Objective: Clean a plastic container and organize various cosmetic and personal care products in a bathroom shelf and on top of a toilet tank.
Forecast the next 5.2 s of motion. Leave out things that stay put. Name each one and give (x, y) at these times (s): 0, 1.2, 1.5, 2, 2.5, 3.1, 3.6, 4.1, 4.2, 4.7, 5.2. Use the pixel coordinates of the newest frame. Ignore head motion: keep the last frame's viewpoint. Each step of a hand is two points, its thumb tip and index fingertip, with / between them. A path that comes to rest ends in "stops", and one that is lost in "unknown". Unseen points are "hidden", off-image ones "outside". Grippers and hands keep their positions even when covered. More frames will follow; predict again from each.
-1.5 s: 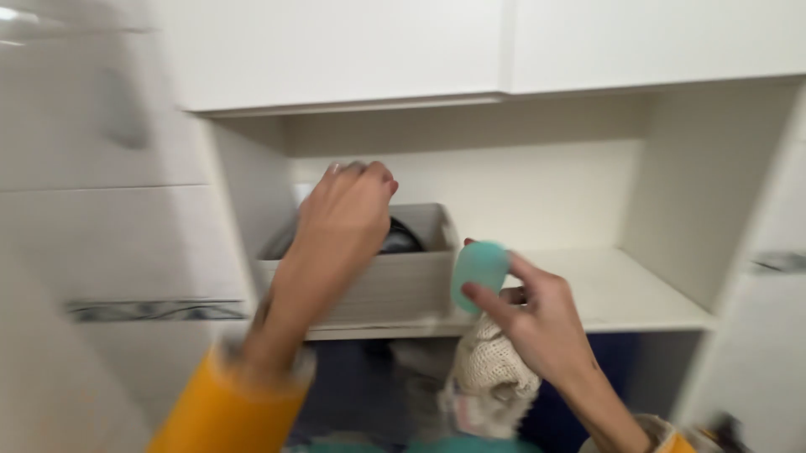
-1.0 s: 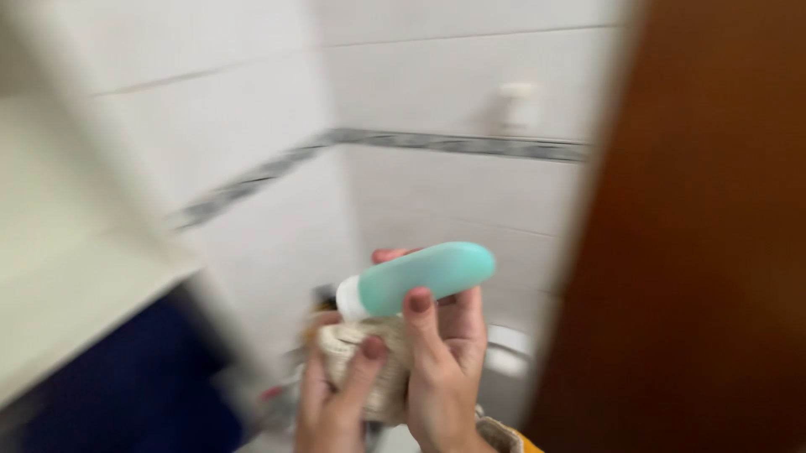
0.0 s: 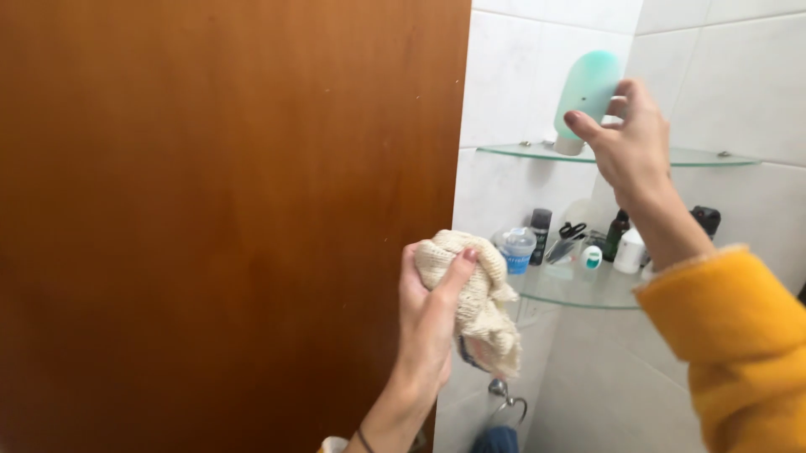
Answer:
cream mesh cloth bag: (474, 296) outside outside outside outside outside stops
left hand: (468, 251)/(455, 248) (182, 434)/(161, 422) outside outside outside outside outside outside outside outside outside

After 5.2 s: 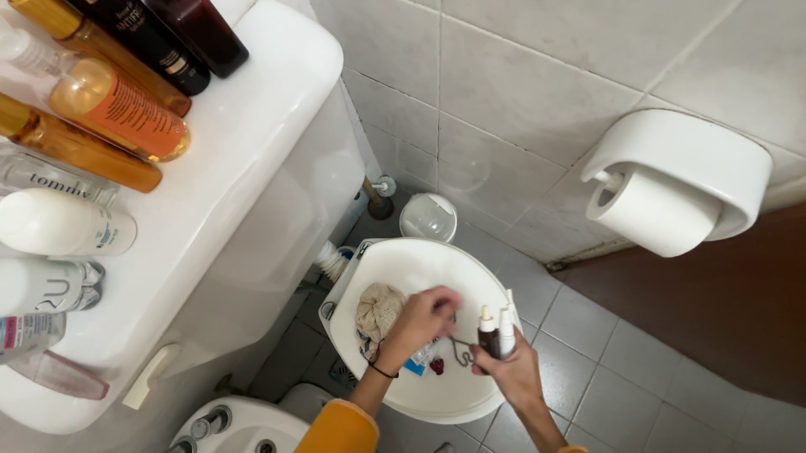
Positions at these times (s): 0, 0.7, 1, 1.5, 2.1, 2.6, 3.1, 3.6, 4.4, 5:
white spray bottle with long nozzle: (506, 330) (517, 341) (516, 344) (506, 342) hidden hidden hidden hidden hidden hidden
brown dropper bottle: (489, 337) (499, 345) (498, 347) (471, 375) hidden hidden hidden hidden hidden hidden
blue and white sachet: (418, 362) (428, 342) (414, 346) (407, 371) hidden hidden hidden hidden hidden hidden
left hand: (455, 314)/(465, 308) (416, 365)/(417, 342) (412, 368)/(410, 360) (400, 381)/(394, 358) unknown
right hand: (470, 349)/(479, 335) (482, 354)/(492, 344) (482, 356)/(492, 347) (458, 367)/(470, 345) unknown

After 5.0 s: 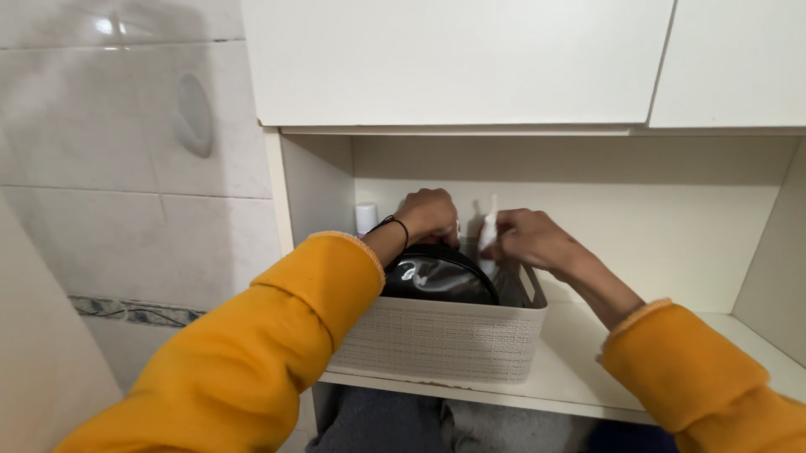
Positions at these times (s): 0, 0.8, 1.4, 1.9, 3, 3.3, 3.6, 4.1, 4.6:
white spray bottle with long nozzle: (489, 239) (492, 273) (493, 276) hidden hidden hidden hidden hidden hidden
brown dropper bottle: (453, 234) (465, 249) (474, 261) hidden hidden hidden hidden hidden hidden
left hand: (453, 245)/(453, 234) (475, 250)/(468, 243) (475, 229)/(477, 230) (762, 384)/(749, 381) outside outside outside outside outside
right hand: (487, 244)/(486, 233) (497, 258)/(500, 249) (520, 246)/(522, 237) outside outside outside outside outside outside

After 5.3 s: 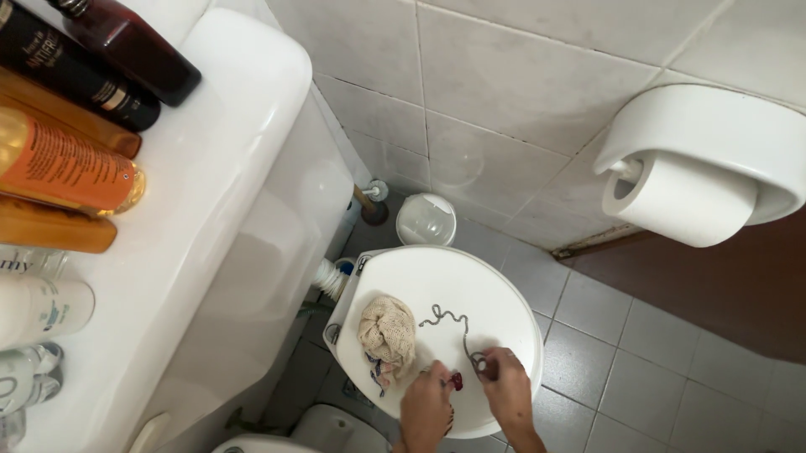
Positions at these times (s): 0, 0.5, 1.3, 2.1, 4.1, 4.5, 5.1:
zebra-striped scrunchie: (447, 416) (456, 423) outside hidden hidden hidden hidden
small dark brown bottle: (490, 369) (469, 380) outside hidden hidden hidden hidden
small red hair clip: (456, 380) (450, 383) (769, 436) hidden hidden hidden hidden
silver chain necklace: (463, 332) (458, 327) outside hidden hidden hidden hidden
left hand: (451, 386)/(443, 381) (456, 388)/(448, 380) (720, 421)/(726, 414) unknown
right hand: (482, 371)/(491, 357) (484, 380)/(483, 365) outside unknown

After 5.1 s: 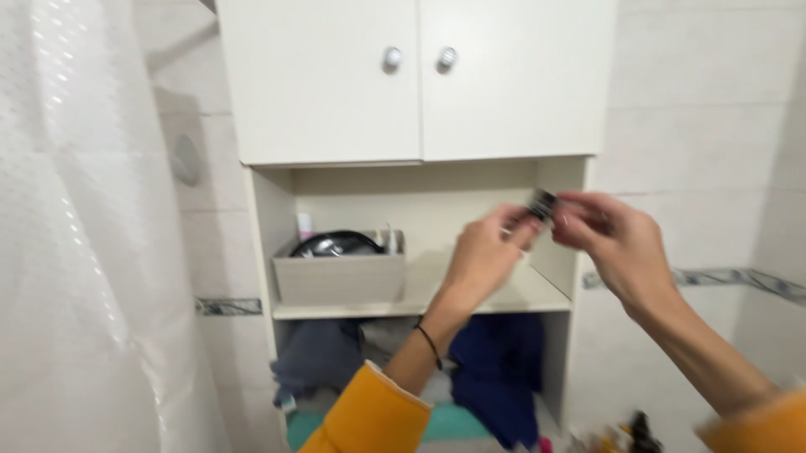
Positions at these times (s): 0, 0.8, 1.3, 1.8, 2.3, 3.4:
small dark brown bottle: (539, 209) (406, 112) (472, 105) (505, 128) hidden hidden
white cabinet door with silver knob: (513, 76) (524, 45) (616, 65) (652, 67) (659, 75) (604, 87)
left hand: (540, 227)/(533, 216) (410, 120)/(407, 107) (475, 111)/(467, 84) (510, 136)/(508, 115) (494, 113)/(499, 106) (497, 42)/(520, 28)
right hand: (566, 218)/(563, 197) (473, 47)/(479, 38) (675, 18)/(664, 1) (783, 11)/(729, 25) (756, 63)/(731, 75) (652, 116)/(648, 138)

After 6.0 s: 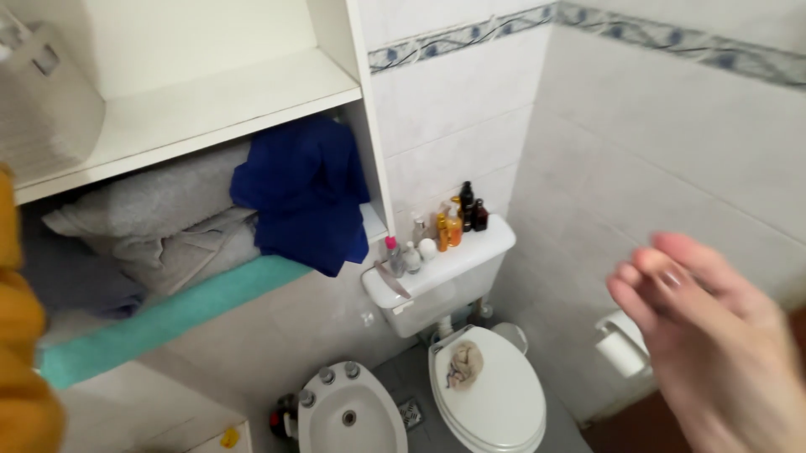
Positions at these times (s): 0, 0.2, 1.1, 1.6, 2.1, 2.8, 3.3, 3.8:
clear bottle with pink cap: (394, 257) (394, 257) (404, 287) (413, 309) (346, 265) outside outside outside
right hand: (687, 285)/(672, 246) (583, 256)/(576, 248) (475, 307)/(477, 302) (463, 286)/(457, 289) (364, 261)/(348, 247) outside outside (39, 55)/(10, 43)

